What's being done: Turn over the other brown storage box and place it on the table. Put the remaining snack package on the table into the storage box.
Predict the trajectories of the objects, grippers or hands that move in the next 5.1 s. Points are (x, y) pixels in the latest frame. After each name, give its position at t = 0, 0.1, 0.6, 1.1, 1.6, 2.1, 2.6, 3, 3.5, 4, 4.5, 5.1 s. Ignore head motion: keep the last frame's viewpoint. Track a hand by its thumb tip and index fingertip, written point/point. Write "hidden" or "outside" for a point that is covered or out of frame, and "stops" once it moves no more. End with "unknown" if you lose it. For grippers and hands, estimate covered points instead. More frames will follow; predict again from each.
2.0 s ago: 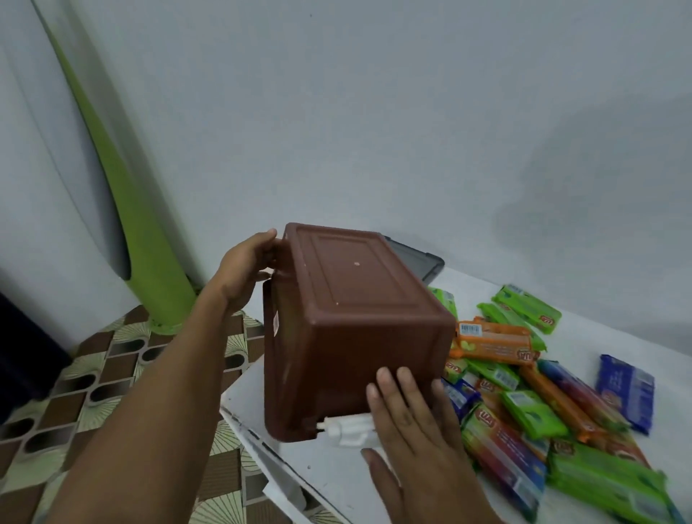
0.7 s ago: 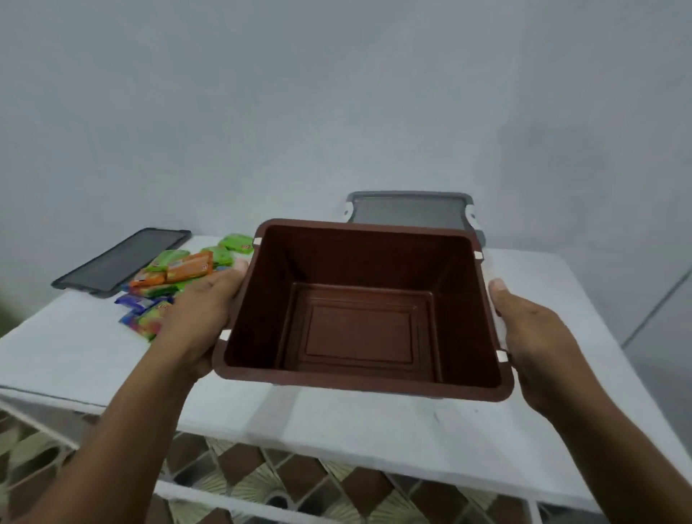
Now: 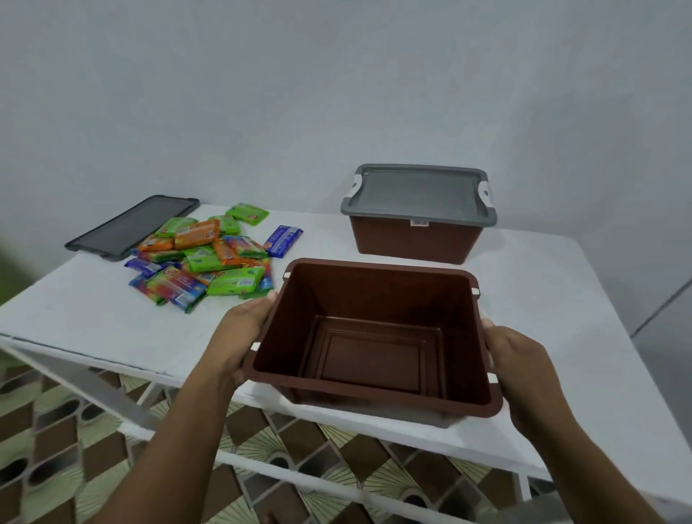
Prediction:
rainbow snack packet: hidden hidden hidden hidden (318, 269) (313, 210) (334, 249) (344, 320) (345, 329) (346, 334) (345, 328) (349, 327)
orange snack packet: hidden hidden hidden hidden hidden (324, 219) (415, 269) (411, 320) (402, 328) (391, 335) stops
left hand: (275, 289)/(296, 303) (276, 285)/(295, 300) (263, 266)/(268, 268) (295, 296)/(318, 274) (311, 285)/(316, 266) (303, 219)/(315, 203) (332, 241)/(336, 237) (347, 308)/(355, 304) (348, 315)/(355, 306) (343, 347)/(349, 323) (349, 335)/(350, 325) (320, 244)/(321, 241)
right hand: (484, 318)/(478, 357) (486, 320)/(471, 344) (435, 236)/(431, 230) (331, 264)/(326, 262) (332, 279)/(330, 267) (339, 224)/(339, 218) (428, 248)/(418, 256) (423, 308)/(421, 312) (424, 308)/(422, 317) (404, 352)/(389, 322) (398, 348)/(384, 320) (324, 244)/(327, 245)

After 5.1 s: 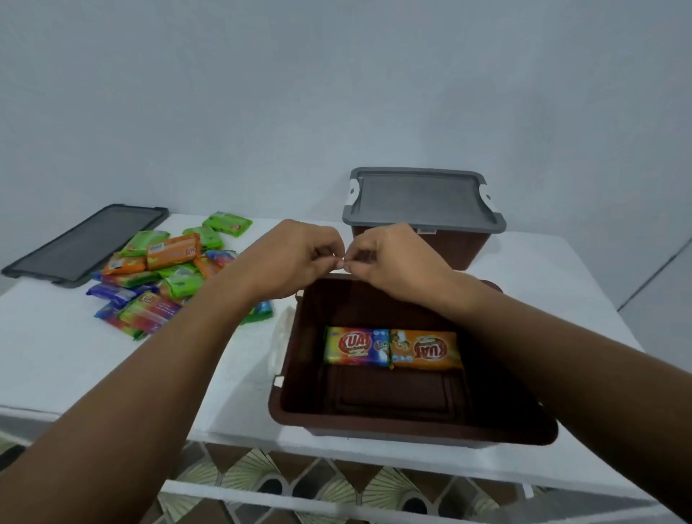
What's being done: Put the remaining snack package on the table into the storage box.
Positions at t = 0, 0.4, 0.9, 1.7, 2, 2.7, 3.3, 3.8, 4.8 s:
green snack packet: (184, 283) (184, 283) (184, 283) (168, 261) (199, 245) (353, 312) (364, 396) stops
green snack packet: (229, 303) (229, 303) (229, 303) (227, 268) (279, 251) (436, 313) (440, 402) (438, 404) (434, 403)
left hand: (340, 263)/(340, 260) (207, 240)/(212, 241) (173, 271)/(174, 275) (166, 245)/(178, 247) (188, 234)/(196, 233) (337, 292)/(352, 290) (355, 378)/(364, 376) (355, 379)/(365, 383) (203, 286)/(211, 289)
right hand: (345, 264)/(346, 264) (253, 240)/(251, 241) (204, 296)/(207, 288) (220, 261)/(220, 263) (278, 235)/(269, 234) (437, 294)/(421, 293) (439, 396)/(425, 388) (434, 384)/(422, 389) (237, 275)/(237, 279)

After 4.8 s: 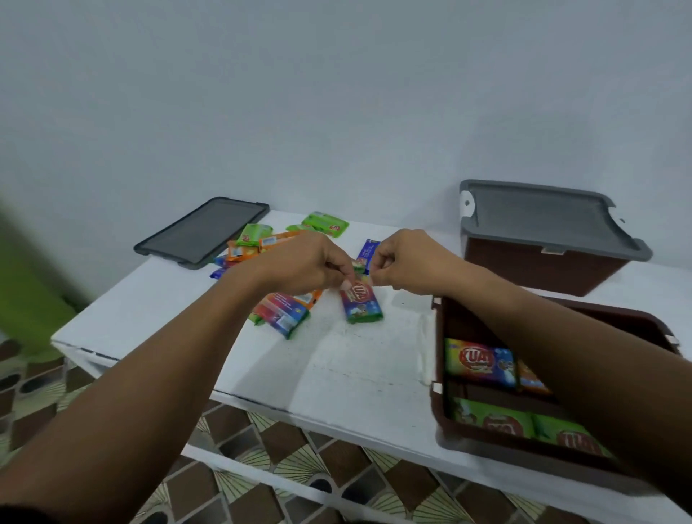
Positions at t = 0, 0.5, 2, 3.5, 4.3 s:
rainbow snack packet: (281, 312) (281, 312) (318, 245) (501, 358) (504, 368)
orange snack packet: (321, 271) (321, 271) (383, 242) (567, 365) (563, 378)
left hand: (347, 283)/(354, 287) (277, 277)/(291, 281) (314, 238)/(323, 234) (507, 341)/(504, 336) (495, 376)/(496, 355)
right hand: (378, 276)/(379, 280) (324, 275)/(327, 277) (394, 229)/(386, 227) (596, 350)/(575, 350) (554, 383)/(537, 352)

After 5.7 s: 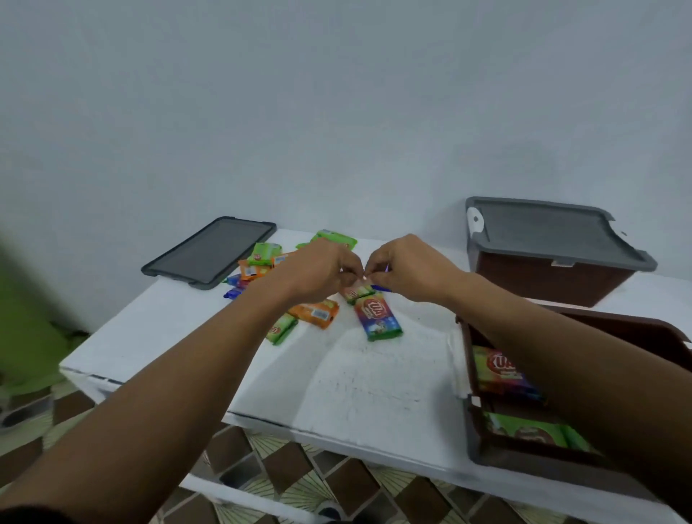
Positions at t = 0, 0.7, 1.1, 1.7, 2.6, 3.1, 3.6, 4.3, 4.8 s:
blue snack packet: (262, 300) (262, 300) (254, 300) (259, 291) (498, 298) (533, 395) (543, 424) (535, 428) (536, 429)
rainbow snack packet: (280, 327) (280, 327) (262, 324) (307, 301) (580, 311) (613, 419) (600, 432) (598, 440) (596, 440)
left hand: (352, 277)/(362, 279) (246, 300)/(267, 292) (248, 311)/(273, 289) (271, 274)/(271, 278) (500, 287)/(505, 278) (533, 383)/(545, 374) (542, 417)/(547, 411) (542, 421)/(538, 411) (546, 426)/(548, 417)
right hand: (374, 275)/(368, 278) (282, 320)/(290, 313) (253, 340)/(267, 304) (309, 288)/(312, 293) (581, 301)/(568, 295) (626, 411)/(605, 406) (607, 420)/(585, 413) (613, 444)/(585, 430) (609, 449)/(580, 429)

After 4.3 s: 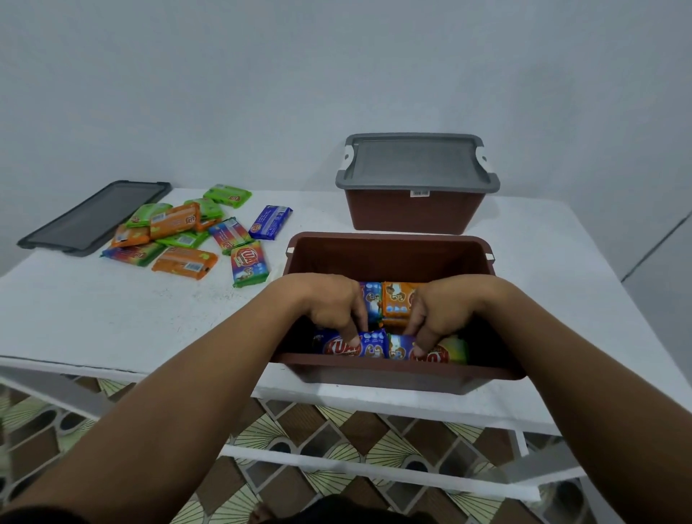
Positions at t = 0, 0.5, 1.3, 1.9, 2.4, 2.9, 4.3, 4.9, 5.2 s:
orange snack packet: (175, 220) (175, 220) (175, 220) (175, 220) (175, 220) (175, 216) (183, 224) (194, 168) (246, 173)
rainbow snack packet: (249, 264) (249, 264) (249, 264) (249, 264) (249, 264) (249, 264) (251, 271) (251, 190) (305, 231)
left hand: (359, 337)/(367, 331) (361, 342)/(374, 335) (343, 279)/(353, 275) (209, 224)/(207, 225) (147, 205)/(150, 204) (167, 233)/(174, 207) (180, 240)/(189, 221) (186, 173)/(208, 173) (249, 180)/(262, 173)
right hand: (413, 349)/(403, 341) (410, 354)/(401, 341) (366, 279)/(362, 275) (220, 225)/(218, 226) (193, 226)/(194, 232) (161, 236)/(176, 228) (228, 259)/(242, 238) (237, 193)/(242, 160) (292, 242)/(287, 205)

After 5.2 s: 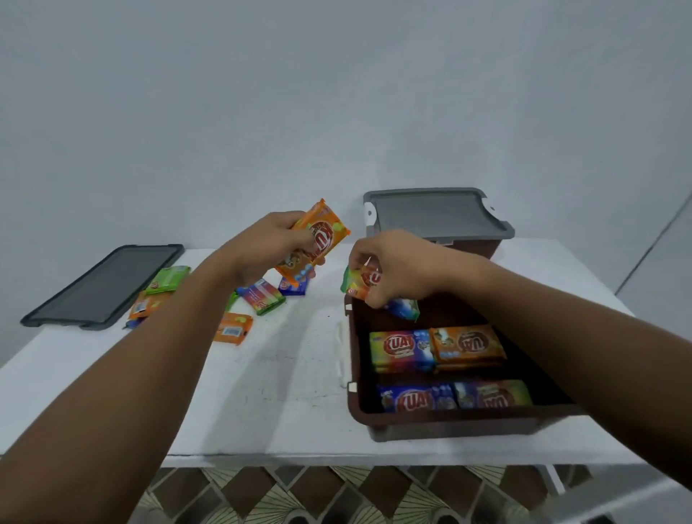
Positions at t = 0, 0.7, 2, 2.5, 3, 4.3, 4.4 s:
orange snack packet: (313, 240) (397, 319) (407, 341) (409, 342) (401, 335) stops
rainbow snack packet: (378, 290) (466, 327) (470, 338) (472, 341) (470, 339) hidden hidden
left hand: (315, 246)/(324, 238) (412, 324)/(406, 311) (400, 357)/(406, 336) (402, 350)/(403, 342) (365, 274)/(363, 279) (154, 335)/(172, 308) (153, 339)/(174, 305)
right hand: (366, 301)/(352, 266) (456, 343)/(434, 317) (472, 345)/(452, 326) (467, 343)/(453, 332) (378, 274)/(374, 276) (197, 336)/(206, 316) (195, 343)/(204, 315)

